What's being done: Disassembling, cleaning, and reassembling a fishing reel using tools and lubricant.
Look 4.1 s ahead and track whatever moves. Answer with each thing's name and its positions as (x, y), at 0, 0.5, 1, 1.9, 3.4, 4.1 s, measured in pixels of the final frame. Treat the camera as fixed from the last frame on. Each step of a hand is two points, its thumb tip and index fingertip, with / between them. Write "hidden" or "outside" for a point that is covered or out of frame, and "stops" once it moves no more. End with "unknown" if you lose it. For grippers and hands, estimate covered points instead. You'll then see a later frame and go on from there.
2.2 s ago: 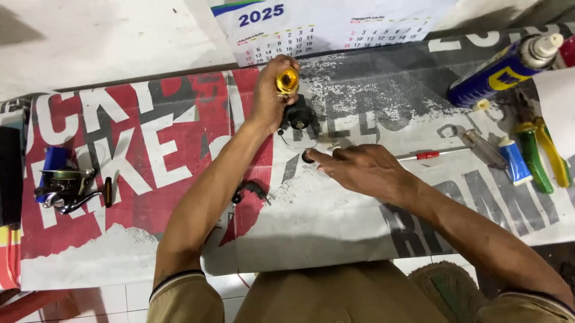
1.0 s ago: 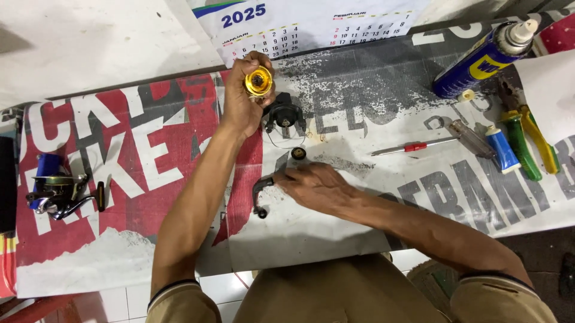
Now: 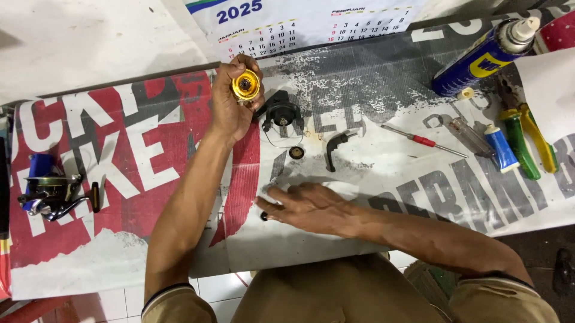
gold reel spool: (245, 85) (244, 85) (240, 86) (257, 89) (289, 79) (257, 63)
small black knob: (264, 216) (256, 219) (296, 187) (346, 146) stops
white tissue: hidden hidden hidden (348, 101) (295, 51) (262, 41)
left hand: (241, 66)/(253, 72) (241, 68)/(252, 72) (236, 69)/(249, 69) (252, 70)/(268, 71) (290, 57)/(302, 68) (253, 41)/(264, 43)
right hand: (280, 217)/(258, 199) (258, 231)/(248, 206) (304, 191)/(293, 191) (358, 82)/(353, 84) (313, 68)/(307, 59) (469, 63)/outside

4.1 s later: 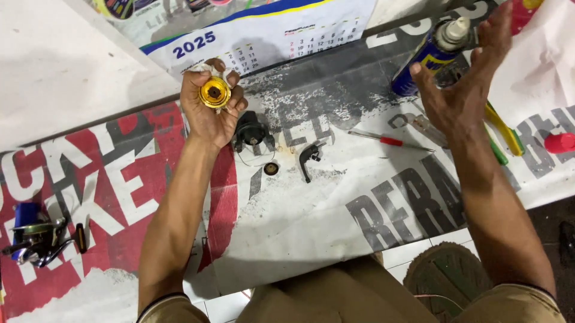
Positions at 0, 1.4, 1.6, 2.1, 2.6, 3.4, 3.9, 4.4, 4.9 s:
gold reel spool: (215, 92) (191, 111) (191, 112) (192, 112) (195, 111) (226, 103) (226, 103) (200, 90) (201, 100)
blue WD-40 spray can: (429, 60) (294, 134) (294, 131) (296, 128) (368, 66) (390, 69) stops
white tissue: (216, 72) (187, 94) (188, 94) (186, 94) (190, 92) (239, 80) (238, 82) (228, 70) (227, 91)
left hand: (207, 73)/(219, 74) (182, 95)/(194, 92) (181, 94)/(194, 93) (182, 96)/(194, 93) (186, 94)/(199, 91) (208, 69)/(250, 61) (216, 66)/(236, 95) (189, 75)/(210, 73) (186, 81)/(207, 88)
right hand: (413, 67)/(505, 13) (278, 154)/(249, 132) (276, 149)/(248, 130) (276, 143)/(250, 130) (344, 70)/(365, 9) (278, 108)/(261, 83) (248, 84)/(240, 75) (244, 77)/(229, 61) (232, 99)/(226, 93)

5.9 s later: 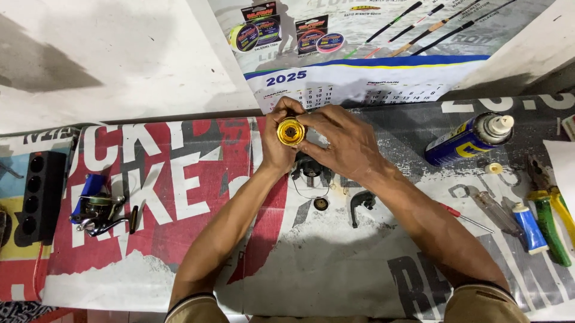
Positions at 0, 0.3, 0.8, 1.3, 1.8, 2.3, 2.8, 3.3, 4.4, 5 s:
gold reel spool: (291, 132) (295, 127) (292, 128) (280, 123) (284, 126) (294, 132) (290, 128) (292, 128) (296, 132) (297, 133)
red-handled screwdriver: (452, 212) (452, 212) (452, 212) (446, 208) (442, 204) (365, 159) (338, 140) (338, 138) (336, 143) (336, 144)
left hand: (282, 112)/(297, 113) (289, 105)/(298, 108) (291, 105)/(314, 102) (271, 91)/(294, 112) (266, 92)/(299, 117) (277, 99)/(305, 126) (267, 96)/(296, 114) (274, 97)/(298, 116) (278, 93)/(303, 122) (281, 95)/(305, 124)
right hand: (300, 137)/(299, 119) (307, 134)/(300, 116) (305, 139)/(298, 117) (379, 165)/(373, 146) (438, 208)/(441, 197) (372, 173)/(354, 150) (336, 149)/(323, 141) (334, 148)/(326, 144) (334, 149)/(336, 153) (332, 151)/(339, 155)

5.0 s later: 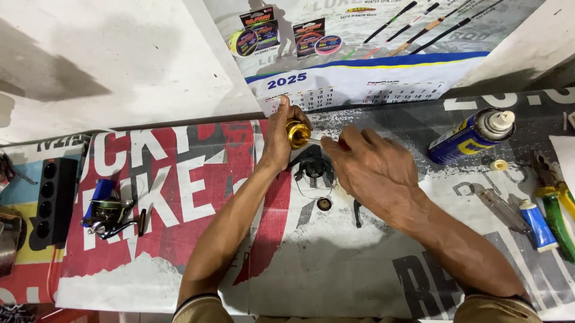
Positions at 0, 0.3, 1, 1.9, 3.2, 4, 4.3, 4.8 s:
red-handled screwdriver: (336, 144) (344, 138) (338, 144) (339, 144) (341, 147) (341, 142) (343, 139) (346, 170)
left hand: (281, 97)/(306, 125) (286, 98)/(311, 126) (287, 98)/(312, 127) (290, 98)/(315, 127) (291, 99)/(314, 127) (290, 102)/(308, 123) (302, 119)/(313, 124) (296, 106)/(313, 129)
right hand: (333, 150)/(340, 155) (337, 148)/(338, 147) (335, 151)/(323, 140) (345, 143)/(342, 142) (338, 150)/(335, 155) (337, 149)/(340, 146) (344, 146)/(338, 144) (341, 162)/(322, 156)

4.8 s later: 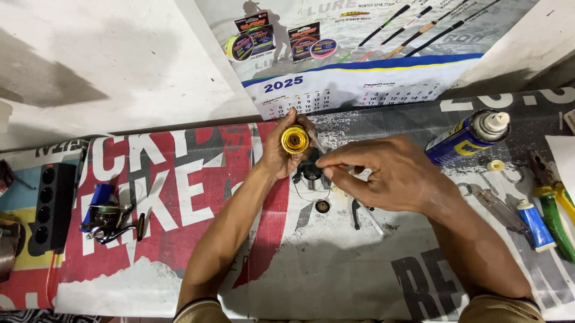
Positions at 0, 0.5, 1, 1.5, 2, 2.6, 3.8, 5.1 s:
red-handled screwdriver: (341, 173) (330, 148) (329, 147) (332, 151) (328, 146) (329, 147) (327, 146) (314, 124)
left hand: (293, 109)/(309, 132) (296, 115)/(312, 128) (301, 116)/(310, 127) (300, 120)/(304, 124) (302, 121)/(304, 129) (302, 121)/(304, 127) (304, 123)/(305, 129) (294, 111)/(296, 122)
right hand: (336, 165)/(317, 159) (327, 152)/(315, 137) (317, 150)/(311, 145) (315, 146)/(311, 143) (315, 143)/(314, 143) (315, 146)/(312, 143) (315, 144)/(307, 142) (304, 130)/(299, 120)

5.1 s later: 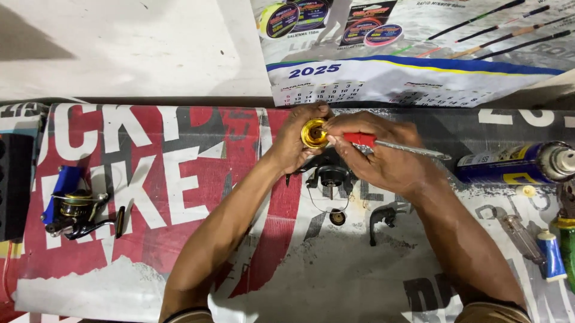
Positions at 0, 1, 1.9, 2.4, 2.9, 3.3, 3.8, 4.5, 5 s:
red-handled screwdriver: (359, 139) (351, 142) (352, 147) (350, 147) (357, 148) (357, 148) (353, 151) (352, 152) (365, 153)
right hand: (342, 142)/(345, 134) (333, 141)/(333, 142) (335, 142)/(334, 141) (332, 145)/(332, 142) (336, 145)/(341, 138) (337, 144)/(340, 142) (336, 148)/(333, 142) (341, 139)/(337, 136) (339, 147)/(340, 149)

